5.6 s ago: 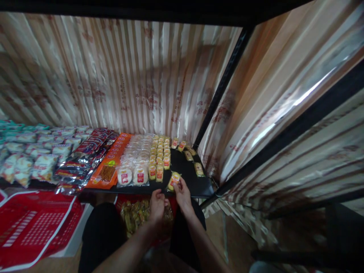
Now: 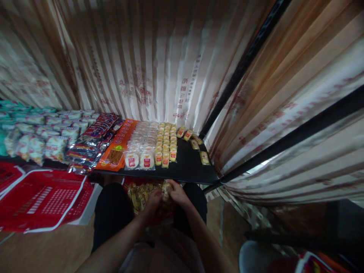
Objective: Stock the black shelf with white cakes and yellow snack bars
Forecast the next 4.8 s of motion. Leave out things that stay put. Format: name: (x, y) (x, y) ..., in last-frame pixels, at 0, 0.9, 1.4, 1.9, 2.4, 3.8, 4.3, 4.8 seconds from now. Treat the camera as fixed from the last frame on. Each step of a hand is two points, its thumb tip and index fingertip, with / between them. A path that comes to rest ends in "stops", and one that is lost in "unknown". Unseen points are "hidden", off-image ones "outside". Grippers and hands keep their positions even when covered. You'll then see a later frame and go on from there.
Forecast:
yellow snack bar with red label: (166, 190) (170, 186) (172, 183) (173, 178) (178, 166) (174, 159) stops
left hand: (165, 194)/(165, 193) (172, 191)/(172, 186) (170, 182)/(167, 179) (171, 176)/(171, 171) (173, 169)/(173, 164) stops
right hand: (168, 188)/(165, 182) (173, 177)/(172, 177) (177, 180)/(177, 179) (175, 183)/(176, 175) (177, 171)/(180, 168) (175, 162)/(176, 162) (175, 162)/(175, 163) (178, 158)/(180, 154)

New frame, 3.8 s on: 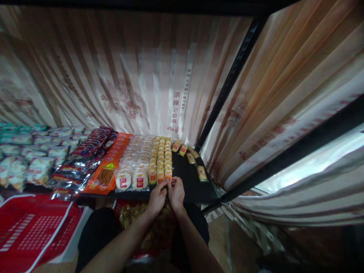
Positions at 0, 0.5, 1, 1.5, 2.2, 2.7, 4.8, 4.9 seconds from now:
left hand: (164, 190)/(169, 183) (164, 190)/(169, 181) (165, 189)/(170, 182) (165, 186)/(169, 181) (170, 185)/(172, 182) (169, 185)/(171, 181) (150, 221)/(151, 219) (149, 217)/(150, 214)
right hand: (170, 180)/(171, 180) (169, 181)/(170, 181) (173, 176)/(175, 171) (170, 170)/(172, 163) (175, 159)/(173, 154) (176, 157)/(174, 153) (157, 223)/(152, 219) (158, 222)/(156, 216)

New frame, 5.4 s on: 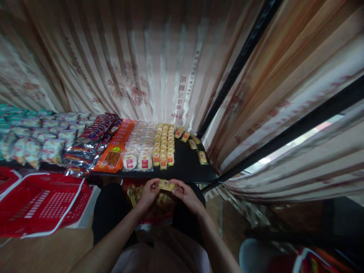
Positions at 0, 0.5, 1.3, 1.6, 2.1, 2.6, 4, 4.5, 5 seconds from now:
yellow snack bar with red label: (166, 185) (174, 184) (174, 169) (165, 168) (157, 167) stops
left hand: (159, 189)/(160, 181) (171, 188)/(172, 187) (171, 178)/(172, 172) (163, 175)/(164, 170) (155, 174)/(156, 170) (156, 172)/(159, 168) unknown
right hand: (173, 191)/(170, 183) (180, 183)/(180, 173) (177, 171)/(176, 166) (168, 169)/(168, 164) (161, 167)/(160, 162) (164, 169)/(161, 165) unknown

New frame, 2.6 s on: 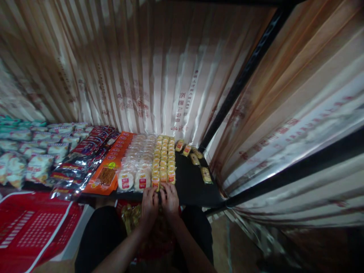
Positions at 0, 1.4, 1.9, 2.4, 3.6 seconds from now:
yellow snack bar with red label: hidden hidden hidden (158, 224) (192, 171)

